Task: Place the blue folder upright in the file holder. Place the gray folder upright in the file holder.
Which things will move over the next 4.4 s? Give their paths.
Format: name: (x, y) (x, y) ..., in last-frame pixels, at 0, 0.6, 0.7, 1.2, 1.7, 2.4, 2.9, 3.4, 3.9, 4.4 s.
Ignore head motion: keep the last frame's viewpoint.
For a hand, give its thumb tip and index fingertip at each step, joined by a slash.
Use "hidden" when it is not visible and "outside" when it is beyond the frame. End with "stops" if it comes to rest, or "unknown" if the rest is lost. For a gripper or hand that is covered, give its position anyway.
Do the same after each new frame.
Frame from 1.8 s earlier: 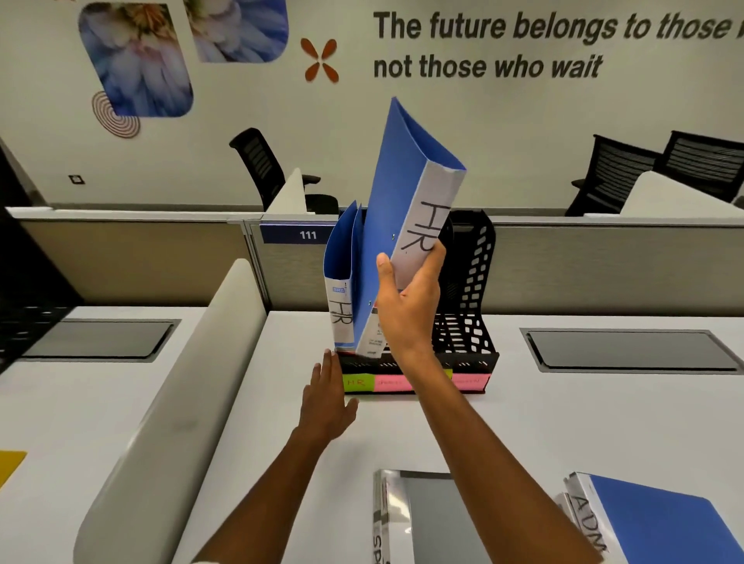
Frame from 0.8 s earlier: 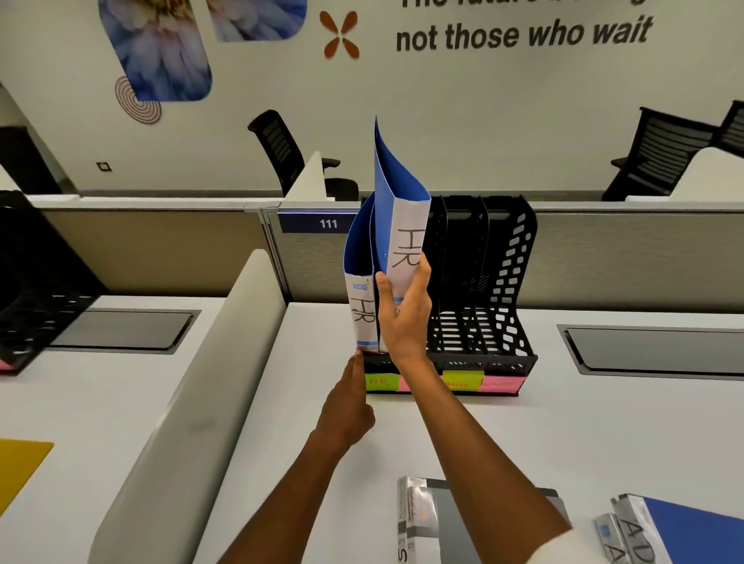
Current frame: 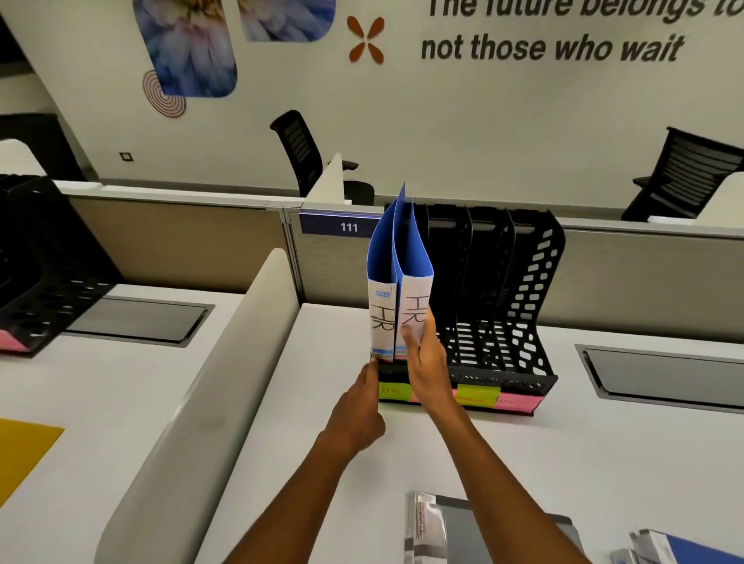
gray SPORTS folder: (465, 535) (465, 535) (465, 535) (465, 535) (465, 535) outside outside (534, 536) (523, 390) (542, 245)
left hand: (380, 416)/(378, 354) (379, 419)/(374, 357) (380, 419)/(375, 357) (391, 435)/(373, 386) (424, 546)/(400, 504) outside outside/(478, 552) (584, 548)/(557, 480) (619, 495)/(557, 381) (435, 423)/(421, 374)
right hand: (403, 325)/(419, 298) (381, 257)/(378, 245) (374, 264)/(380, 245) (414, 323)/(439, 284) (484, 535)/(503, 496) outside/(510, 563) outside/(522, 540) (544, 509)/(551, 427) (617, 382)/(623, 371) (643, 263)/(661, 277)

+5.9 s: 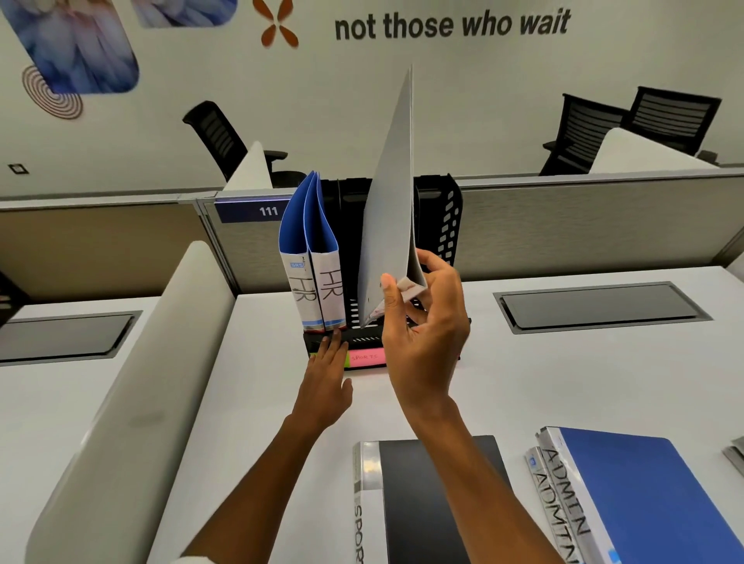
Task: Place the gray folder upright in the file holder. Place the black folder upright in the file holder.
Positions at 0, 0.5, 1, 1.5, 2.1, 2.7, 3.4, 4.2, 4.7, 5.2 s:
gray SPORTS folder: (392, 215) (371, 232) (397, 207) (413, 203) (365, 233) (352, 254) (359, 260) stops
black SPORTS folder: (424, 508) (424, 508) (424, 508) (424, 508) (424, 508) (424, 508) (424, 508) (459, 557) outside (465, 516)
left hand: (351, 374)/(343, 332) (354, 360)/(348, 324) (345, 370)/(343, 332) (345, 369)/(346, 336) (344, 370)/(344, 332) (347, 375)/(344, 333) (360, 451)/(348, 414) (377, 497)/(351, 467) (404, 494)/(383, 496) (404, 384)/(387, 384)
right hand: (392, 276)/(414, 262) (370, 306)/(400, 284) (420, 237)/(446, 229) (431, 230)/(456, 227) (366, 252)/(381, 234) (344, 271)/(356, 261) (402, 435)/(406, 407) (437, 515)/(440, 492) (433, 502)/(427, 479) (375, 481)/(418, 403)

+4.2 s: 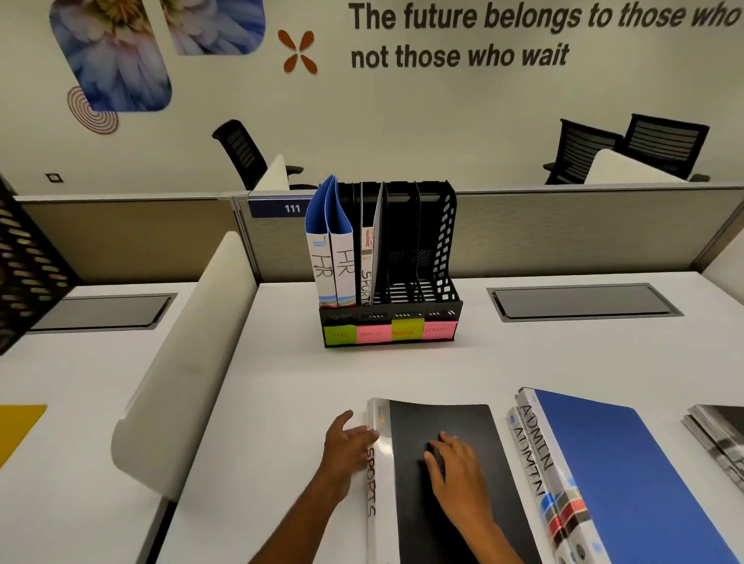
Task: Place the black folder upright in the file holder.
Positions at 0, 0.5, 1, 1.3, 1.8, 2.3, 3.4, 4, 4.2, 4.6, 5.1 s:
black SPORTS folder: (445, 488) (459, 495) (444, 436) (439, 391) (450, 326) (442, 249) (396, 183) (377, 233) (389, 237) stops
left hand: (378, 434)/(356, 415) (400, 426)/(383, 432) (401, 329)/(388, 329) (424, 289)/(408, 293) (418, 278)/(426, 279) (372, 342)/(358, 311) (359, 343)/(352, 309) (362, 346)/(351, 310) (369, 347)/(352, 312) (382, 386)/(363, 345) (394, 435)/(374, 387)
right hand: (428, 453)/(431, 439) (424, 436)/(419, 420) (377, 393)/(412, 346) (397, 347)/(423, 311) (469, 292)/(487, 265) (460, 248)/(480, 227) (393, 205)/(411, 188) (373, 264)/(383, 242) (376, 276)/(391, 249) (404, 350)/(421, 319) (421, 429)/(445, 391)

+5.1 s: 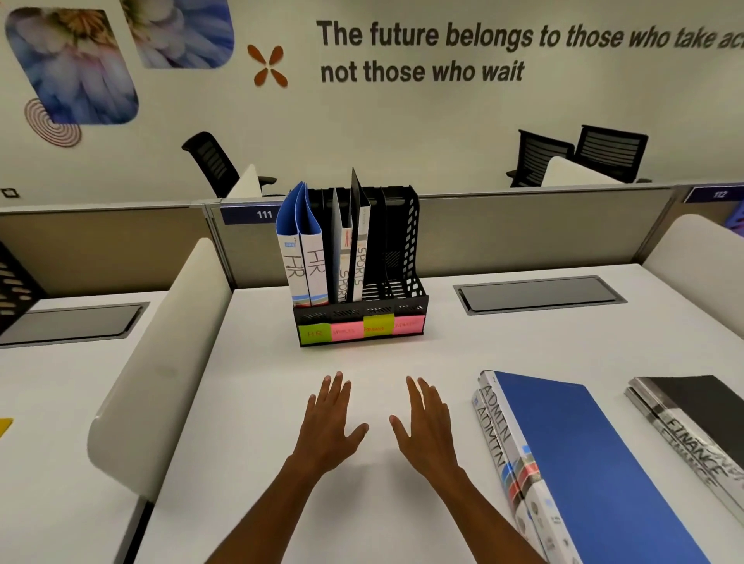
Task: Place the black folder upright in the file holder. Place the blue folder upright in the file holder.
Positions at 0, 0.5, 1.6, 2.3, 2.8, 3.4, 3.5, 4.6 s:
blue ADMIN folder: (579, 467) (579, 467) (538, 453) (542, 461) (554, 456) (525, 385) (506, 355) (456, 193)
left hand: (367, 421)/(347, 378) (384, 493)/(359, 437) (546, 482)/(497, 440) (588, 453)/(556, 430) (556, 427)/(532, 427) (538, 371)/(519, 359) (524, 351)/(503, 331) (392, 328)/(383, 296)
right hand: (392, 414)/(413, 377) (434, 487)/(462, 442) (577, 488)/(575, 466) (583, 477)/(570, 455) (597, 477)/(587, 458) (559, 356)/(562, 343) (532, 322)/(538, 307) (447, 196)/(477, 178)

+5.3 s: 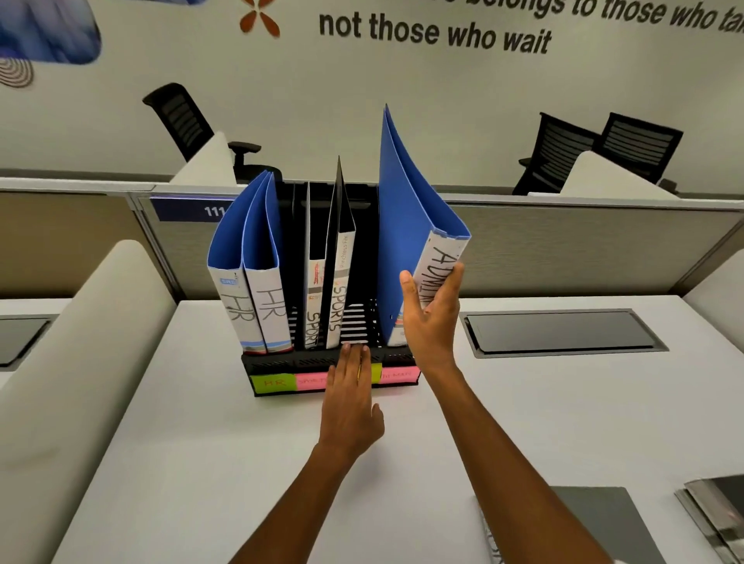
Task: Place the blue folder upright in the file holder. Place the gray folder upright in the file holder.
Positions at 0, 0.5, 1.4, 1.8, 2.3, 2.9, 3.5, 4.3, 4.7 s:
blue ADMIN folder: (416, 238) (404, 261) (402, 271) stops
gray ADMIN folder: (593, 527) (593, 527) (593, 527) (593, 527) (593, 527) outside (551, 527) (531, 342) (515, 321)
left hand: (376, 401)/(361, 346) (379, 402)/(362, 347) (402, 438)/(379, 381) (476, 533)/(444, 465) outside outside outside (624, 516)/(552, 442) (540, 462)/(500, 394)
right hand: (407, 272)/(440, 252) (389, 293)/(417, 276) (442, 438)/(463, 399) (513, 512)/(539, 465) outside outside outside (588, 448)/(616, 394) (592, 398)/(637, 359)

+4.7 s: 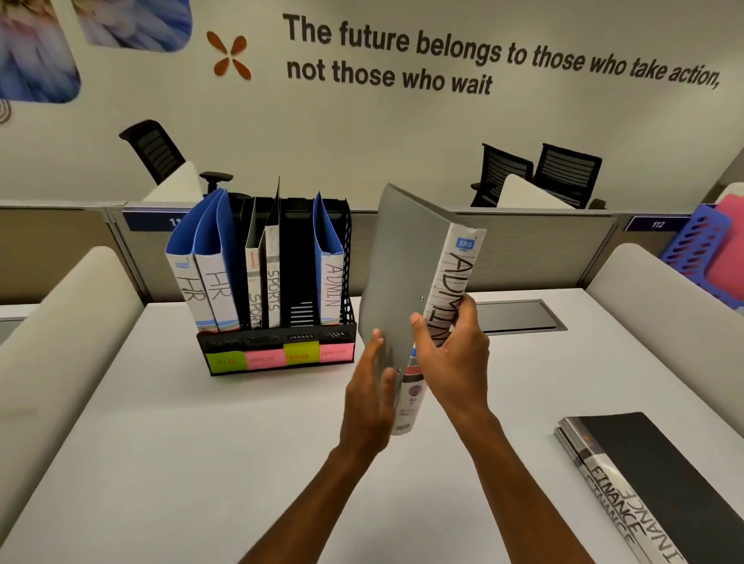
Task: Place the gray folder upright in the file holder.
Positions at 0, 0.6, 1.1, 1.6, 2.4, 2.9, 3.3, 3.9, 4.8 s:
gray ADMIN folder: (416, 297) (374, 186) (361, 201) (352, 226) (345, 225) (340, 234) (340, 239) (340, 255) (347, 260)
left hand: (392, 365)/(378, 332) (302, 356)/(296, 321) (297, 355)/(296, 326) (301, 354)/(296, 322) (304, 354)/(295, 320) (304, 355)/(294, 321) (308, 354)/(295, 321) (309, 355)/(295, 322) (332, 396)/(308, 352)
right hand: (413, 314)/(445, 290) (363, 224)/(395, 202) (353, 248)/(377, 235) (342, 271)/(365, 256) (353, 223)/(359, 187) (346, 207)/(349, 172) (343, 221)/(347, 187) (342, 233)/(342, 263) (356, 352)/(381, 317)

